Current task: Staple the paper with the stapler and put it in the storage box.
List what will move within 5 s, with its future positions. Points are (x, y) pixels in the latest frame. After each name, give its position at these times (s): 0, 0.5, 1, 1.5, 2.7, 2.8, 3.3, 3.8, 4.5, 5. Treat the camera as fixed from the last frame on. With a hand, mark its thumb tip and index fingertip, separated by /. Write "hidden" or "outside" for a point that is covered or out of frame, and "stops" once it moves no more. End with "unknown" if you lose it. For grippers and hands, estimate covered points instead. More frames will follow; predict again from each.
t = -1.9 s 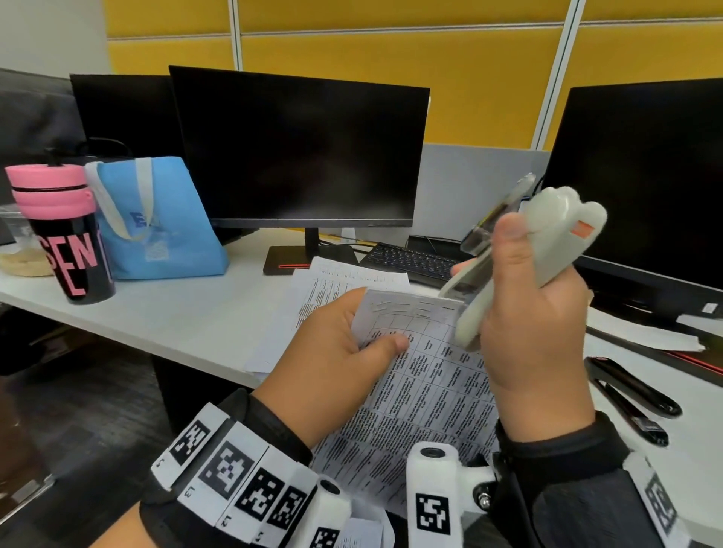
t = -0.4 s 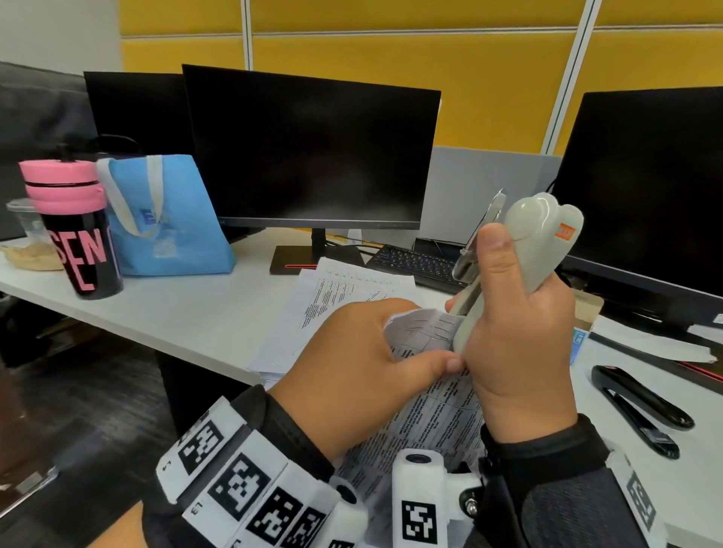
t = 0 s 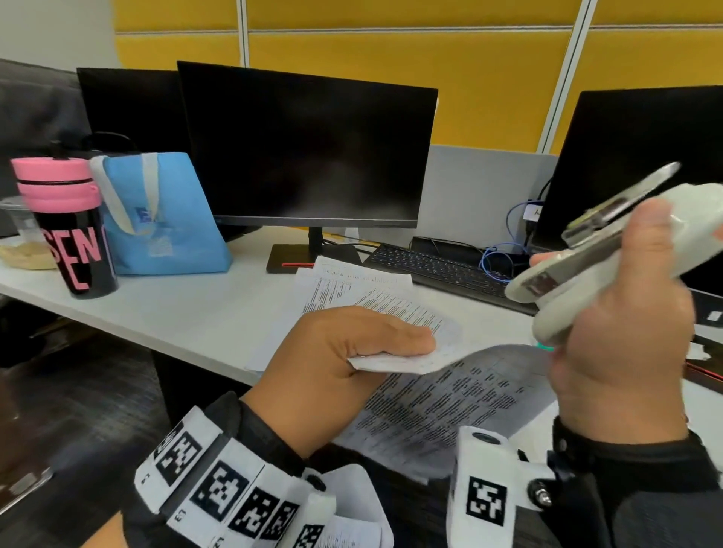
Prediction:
light grey stapler: (515, 261) (516, 267) (518, 273) (522, 264) (503, 371) (498, 376) (486, 386) (465, 402) stops
printed paper sheets: (441, 401) (454, 408) (421, 430) (421, 430) (357, 445) (350, 443) (330, 464) (300, 501) outside outside
printed paper sheets: (401, 311) (401, 311) (401, 311) (401, 311) (401, 311) (401, 311) (401, 311) (401, 311) (401, 311) (327, 354)
left hand: (399, 362)/(426, 336) (409, 344)/(441, 286) (437, 354)/(418, 274) (443, 354)/(432, 294) (318, 348)/(328, 335) (312, 353)/(322, 339) (288, 383)/(296, 368) (264, 441)/(261, 435) (268, 417)/(271, 411) (279, 362)/(298, 402)

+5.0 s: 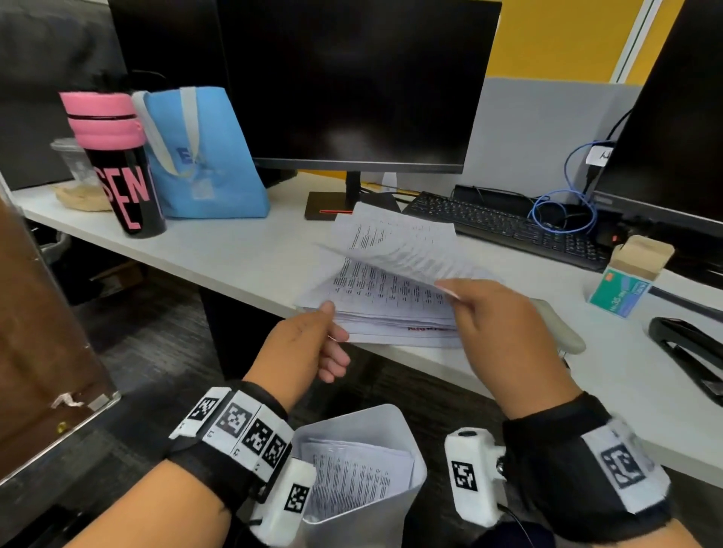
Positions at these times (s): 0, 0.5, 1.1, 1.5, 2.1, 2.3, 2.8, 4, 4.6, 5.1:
light grey stapler: (561, 330) (561, 330) (541, 316) (534, 311) (571, 224) (579, 222) (594, 217) (605, 206) (620, 199) hidden
printed paper sheets: (401, 271) (386, 308) (420, 349) (414, 350) (465, 364) (475, 366) (478, 367) (462, 355) (471, 363) hidden
left hand: (327, 299)/(345, 338) (337, 320)/(341, 291) (340, 277)/(353, 264) (355, 287)/(365, 276) (409, 300)/(419, 302) (421, 300)/(430, 296) (440, 311)/(443, 303) (404, 295)/(423, 293) (431, 306)/(444, 294) unknown
right hand: (454, 294)/(431, 280) (463, 356)/(451, 285) (510, 278)/(500, 292) (541, 322)/(557, 338) (528, 191)/(511, 221) (539, 190)/(522, 221) (545, 192)/(530, 224) (597, 172)/(531, 207) (588, 169)/(540, 208) unknown

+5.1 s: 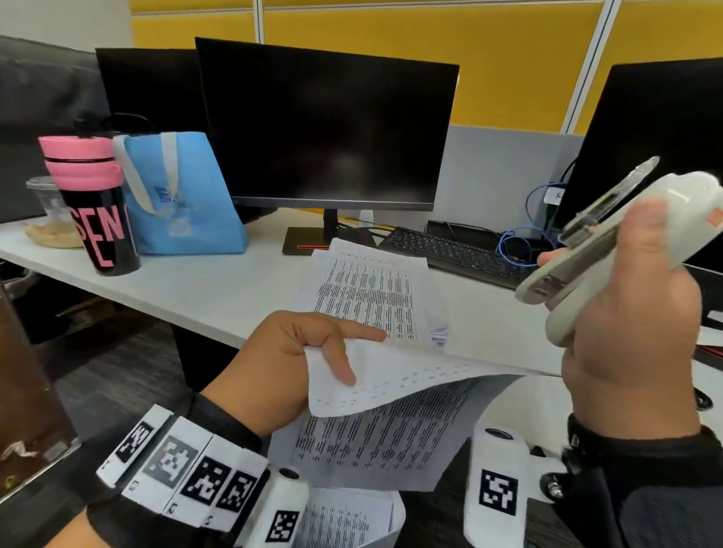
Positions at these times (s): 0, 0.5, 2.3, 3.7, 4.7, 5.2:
light grey stapler: hidden hidden hidden (587, 278) (533, 332) (499, 366)
printed paper sheets: hidden hidden hidden (367, 407) (343, 413) (332, 476)

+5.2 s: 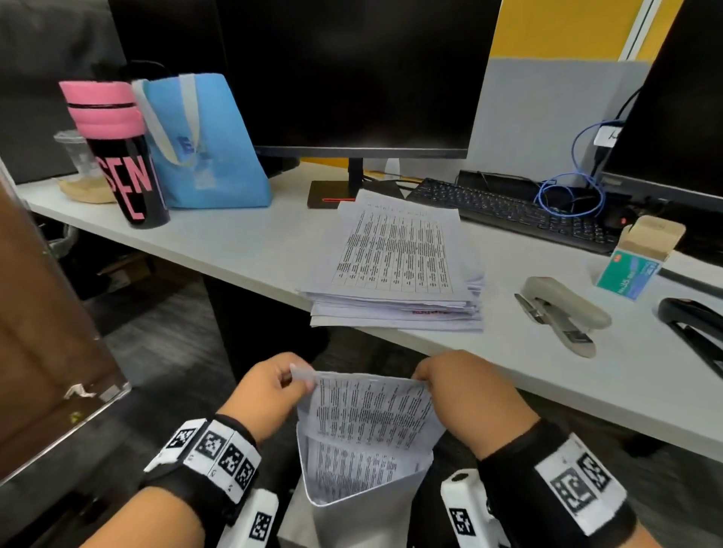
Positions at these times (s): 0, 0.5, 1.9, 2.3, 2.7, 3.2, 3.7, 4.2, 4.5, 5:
light grey stapler: (563, 312) (563, 312) (563, 312) (563, 312) (563, 312) (563, 312) (549, 289) hidden hidden hidden
printed paper sheets: (367, 416) (384, 444) stops
printed paper sheets: (393, 251) (393, 251) (393, 251) (402, 265) (430, 320) (405, 329) (409, 369) (436, 333) (468, 309) (433, 339)
left hand: (311, 382)/(317, 379) (315, 375)/(312, 344) (365, 340)/(361, 315) (283, 270)/(301, 277) (370, 363)/(347, 286) (337, 276)/(326, 244) (364, 277)/(373, 267) (375, 314)/(363, 317) (335, 285)/(339, 280) (361, 281)/(330, 212)
right hand: (434, 381)/(408, 381) (391, 381)/(369, 355) (457, 304)/(445, 285) (509, 256)/(489, 260) (500, 294)/(529, 265) (480, 342)/(465, 307) (533, 296)/(567, 298) (516, 232)/(514, 242) (581, 236)/(564, 242) (509, 271)/(500, 276)

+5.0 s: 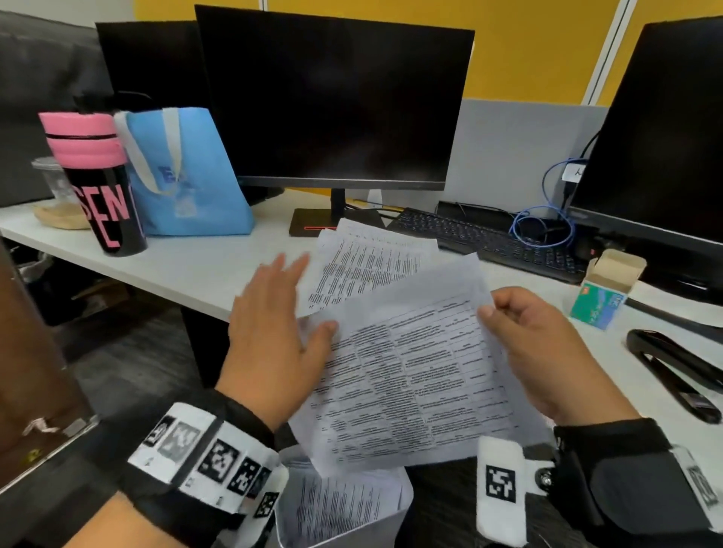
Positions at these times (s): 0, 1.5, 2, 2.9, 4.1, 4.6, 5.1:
light grey stapler: hidden (480, 250) (525, 247) (600, 245) (581, 239) (611, 221) (645, 201)
printed paper sheets: (407, 373) (392, 425) (402, 398) (404, 414) (408, 389) (427, 384) (414, 409)
left hand: (333, 315)/(302, 247) (415, 325)/(399, 345) (418, 337)/(420, 337) (425, 338)/(421, 348) (424, 338)/(450, 336) (401, 355)/(437, 367) (437, 330)/(421, 339)
right hand: (478, 305)/(470, 311) (467, 228)/(443, 256) (511, 217)/(480, 248) (603, 229)/(514, 225) (607, 222)/(516, 232) unknown

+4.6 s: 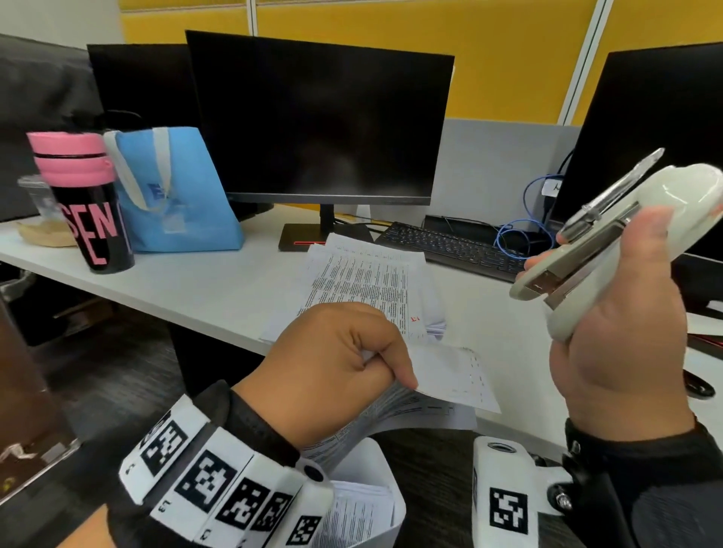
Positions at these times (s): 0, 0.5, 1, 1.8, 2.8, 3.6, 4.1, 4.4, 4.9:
light grey stapler: (556, 245) (579, 230) (493, 248) (590, 247) (494, 352) stops
printed paper sheets: (412, 395) (401, 421) (398, 430) (417, 388) (389, 369) (323, 433) (326, 477) (322, 483) (332, 489)
left hand: (387, 367)/(421, 378) (421, 342)/(406, 352) (431, 351)/(401, 367) (381, 369)/(418, 364) (332, 325)/(333, 327) (279, 396)/(291, 398) (276, 447)/(292, 441) (266, 458)/(277, 412) (319, 396)/(307, 416)

